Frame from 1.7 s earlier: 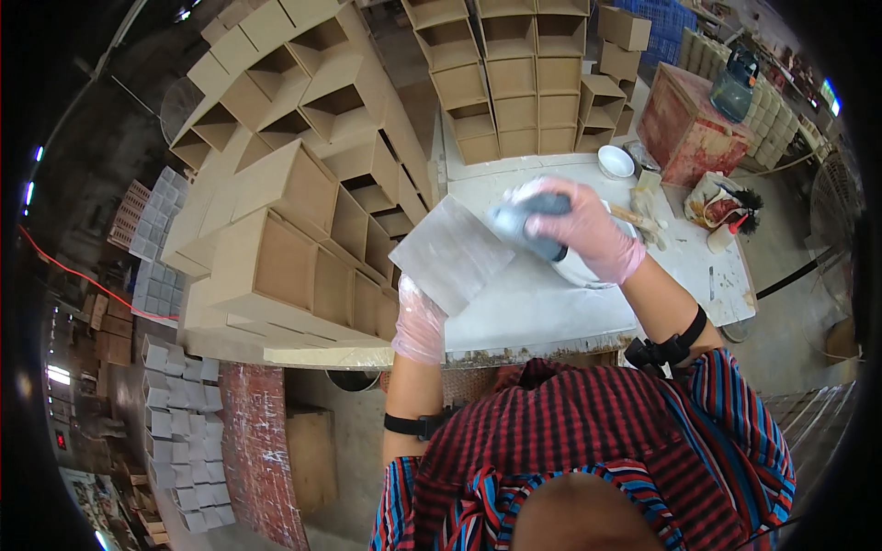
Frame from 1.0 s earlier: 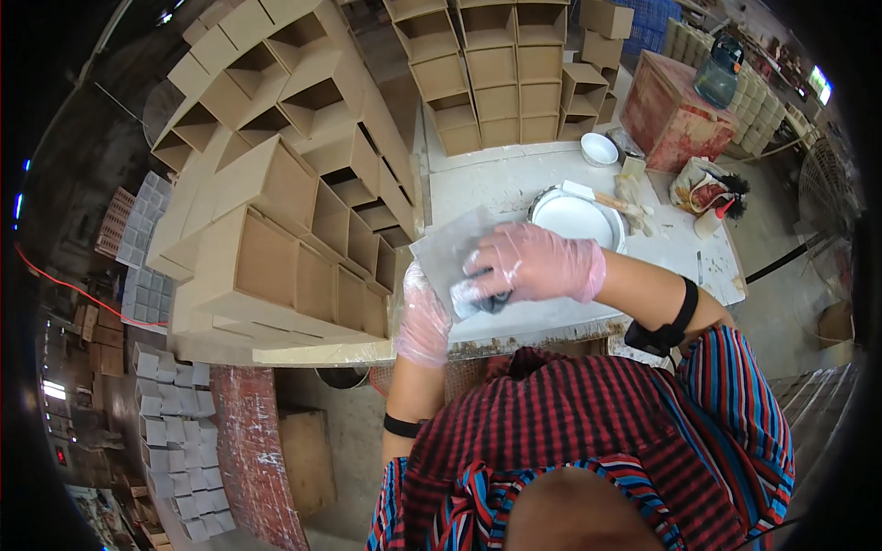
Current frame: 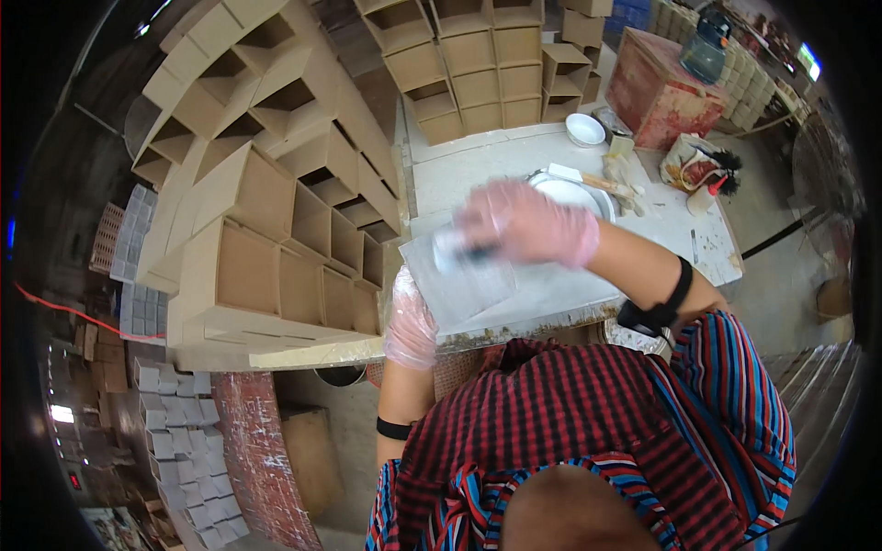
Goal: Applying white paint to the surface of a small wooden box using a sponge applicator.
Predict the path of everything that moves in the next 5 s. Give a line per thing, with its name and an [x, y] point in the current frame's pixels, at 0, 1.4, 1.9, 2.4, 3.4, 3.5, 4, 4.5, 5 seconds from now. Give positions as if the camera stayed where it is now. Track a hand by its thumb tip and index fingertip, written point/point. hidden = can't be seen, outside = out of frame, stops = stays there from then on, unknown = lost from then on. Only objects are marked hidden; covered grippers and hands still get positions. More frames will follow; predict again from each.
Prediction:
small white-painted wooden box: [458, 275] [423, 236] [423, 243] [434, 239] [439, 248] [455, 255] [465, 260] [460, 260] [431, 235]
blue-grey sponge applicator: [464, 249] [471, 281] [460, 300] [446, 303] [475, 276] [457, 219] [417, 201] [441, 169] [501, 180]
left hand: [414, 250]/[443, 233] [401, 228]/[421, 208] [405, 230]/[430, 209] [412, 236]/[439, 220] [453, 241]/[457, 214] [424, 224]/[447, 206] [430, 235]/[452, 218] [422, 252]/[447, 232] [422, 253]/[420, 232]
right hand: [475, 252]/[444, 238] [483, 276]/[454, 274] [479, 295]/[442, 296] [459, 296]/[421, 299] [492, 278]/[456, 277] [476, 228]/[440, 215] [428, 214]/[395, 197] [444, 181]/[427, 163] [508, 157]/[498, 155]

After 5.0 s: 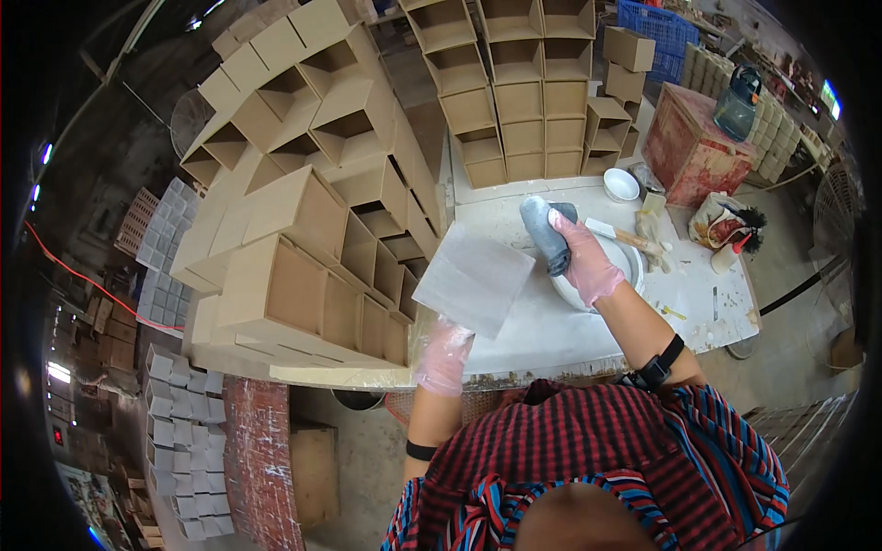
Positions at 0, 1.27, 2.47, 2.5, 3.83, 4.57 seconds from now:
small white-painted wooden box: [474, 278] [463, 289] [495, 310] [502, 301] [465, 292] [487, 289]
blue-grey sponge applicator: [544, 233] [510, 309] [454, 276] [461, 253] [521, 312] [519, 246]
left hand: [464, 294]/[463, 273] [470, 284]/[475, 259] [477, 271]/[502, 264] [478, 272]/[501, 264] [504, 282]/[504, 257] [469, 277]/[477, 248]
right hand: [553, 212]/[543, 208] [521, 309]/[491, 296] [476, 286]/[449, 275] [471, 270]/[446, 256] [529, 315]/[505, 310] [523, 257]/[504, 242]

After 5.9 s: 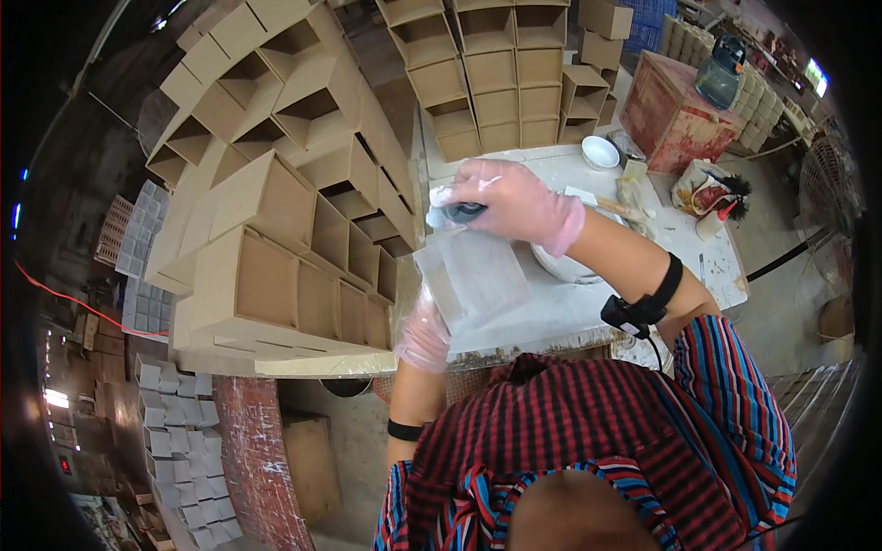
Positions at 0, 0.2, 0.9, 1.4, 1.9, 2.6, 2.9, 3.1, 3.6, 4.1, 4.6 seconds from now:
small white-painted wooden box: [471, 277] [462, 264] [476, 283] [479, 284] [461, 274] [434, 257] [435, 257] [442, 262] [453, 273] [463, 266] [467, 290]
blue-grey sponge applicator: [455, 211] [470, 325] [451, 184] [475, 222] [529, 207] [468, 314] [479, 288] [502, 225] [487, 265] [472, 324] [447, 304]
left hand: [440, 254]/[466, 241] [442, 256]/[471, 245] [436, 264]/[466, 250] [440, 266]/[469, 251] [417, 272]/[438, 251] [395, 257]/[422, 228] [395, 256]/[422, 227] [400, 255]/[433, 229] [430, 250]/[462, 231] [455, 258]/[481, 235] [445, 264]/[473, 247]
right hand: [459, 245]/[430, 221] [474, 319]/[444, 311] [449, 208]/[432, 188] [477, 241]/[457, 222] [524, 197]/[516, 179] [480, 310]/[460, 298] [488, 287]/[461, 268] [502, 248]/[483, 224] [492, 278]/[469, 267] [475, 318]/[442, 314] [454, 301]/[424, 295]

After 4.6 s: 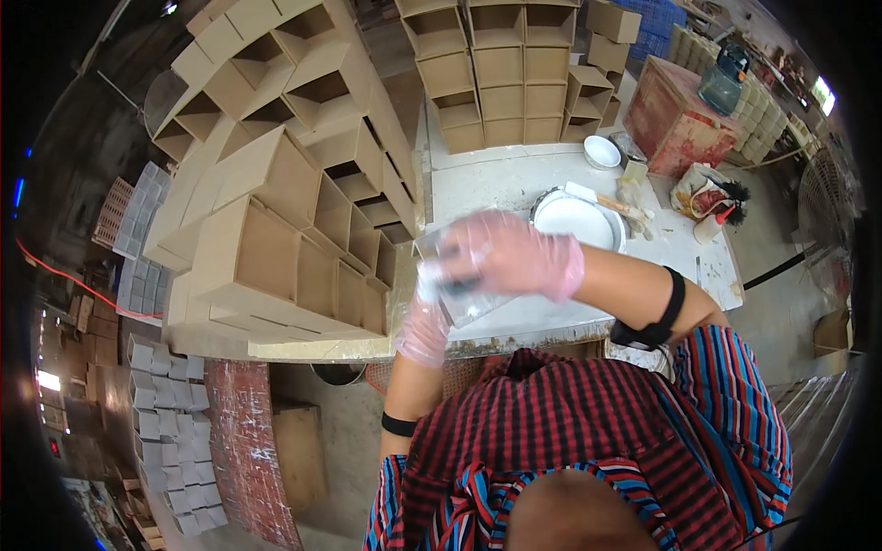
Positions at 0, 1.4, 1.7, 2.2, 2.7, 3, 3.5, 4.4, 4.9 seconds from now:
small white-painted wooden box: [466, 273] [454, 257] [463, 264] [445, 260] [464, 260] [458, 261] [466, 267] [487, 285] [471, 281]
blue-grey sponge applicator: [446, 282] [484, 281] [478, 242] [513, 284] [499, 214] [498, 244] [471, 231] [440, 204] [470, 184]
left hand: [445, 246]/[473, 231] [463, 242]/[484, 227] [428, 237]/[463, 225] [411, 243]/[444, 224] [426, 238]/[458, 225] [470, 245]/[482, 228] [430, 244]/[460, 229] [439, 257]/[466, 249] [421, 262]/[450, 248]
right hand: [452, 281]/[424, 272] [491, 274]/[471, 261] [486, 255]/[468, 242] [518, 278]/[496, 272] [504, 229]/[482, 211] [498, 238]/[481, 223] [479, 245]/[457, 224] [445, 223]/[422, 204] [466, 210]/[449, 183]

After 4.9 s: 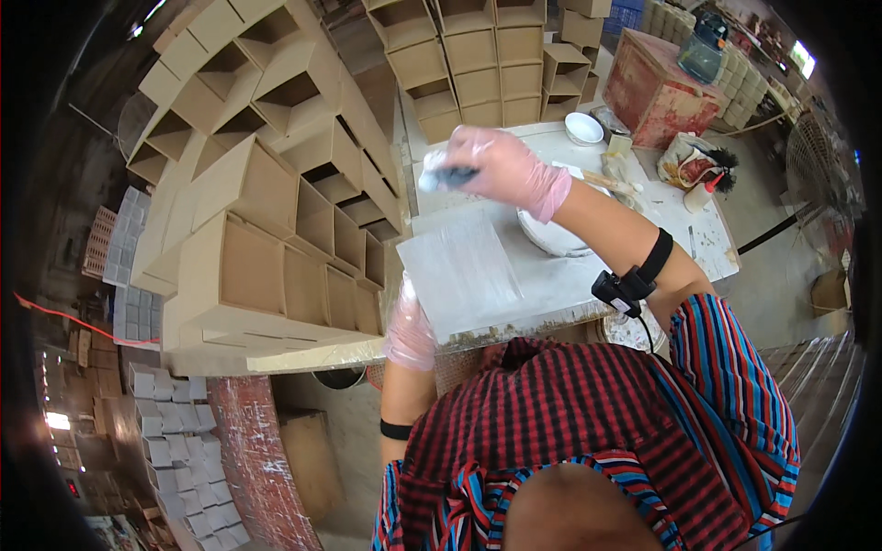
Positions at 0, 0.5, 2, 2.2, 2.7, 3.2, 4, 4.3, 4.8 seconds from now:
small white-painted wooden box: [460, 275] [441, 277] [407, 453] [368, 489] [302, 516] [281, 521] [209, 477] [219, 474] [199, 466]
blue-grey sponge applicator: [448, 176] [502, 200] [471, 401] [425, 430] [271, 517] [253, 527] [212, 495] [198, 474] [174, 476]
left hand: [406, 262]/[435, 243] [402, 278]/[419, 252] [380, 476]/[377, 434] [349, 516]/[342, 473] [277, 526]/[275, 510] [256, 524]/[254, 508] [202, 492]/[198, 476] [201, 486]/[200, 470] [175, 465]/[175, 448]
right hand: [447, 203]/[426, 178] [491, 194]/[485, 176] [463, 405]/[447, 382] [416, 436]/[398, 411] [276, 521]/[254, 509] [263, 524]/[247, 534] [218, 492]/[204, 498] [206, 474]/[194, 479] [183, 477]/[170, 481]

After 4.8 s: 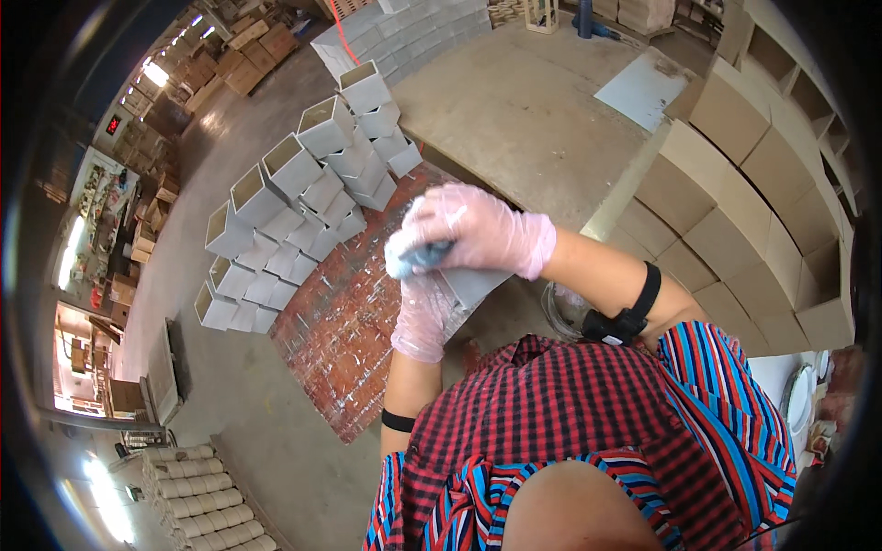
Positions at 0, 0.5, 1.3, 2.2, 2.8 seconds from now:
small white-painted wooden box: [469, 278] [436, 246] [268, 301] [207, 274] [214, 267]
blue-grey sponge applicator: [418, 255] [413, 198] [461, 245] [455, 254] [453, 261]
left hand: [414, 232]/[438, 211] [377, 226]/[407, 206] [236, 315]/[246, 294] [199, 251]/[209, 253] [205, 242]/[215, 253]
right hand: [430, 271]/[403, 256] [419, 222]/[402, 203] [458, 248]/[451, 234] [451, 255]/[450, 242] [449, 263]/[449, 250]

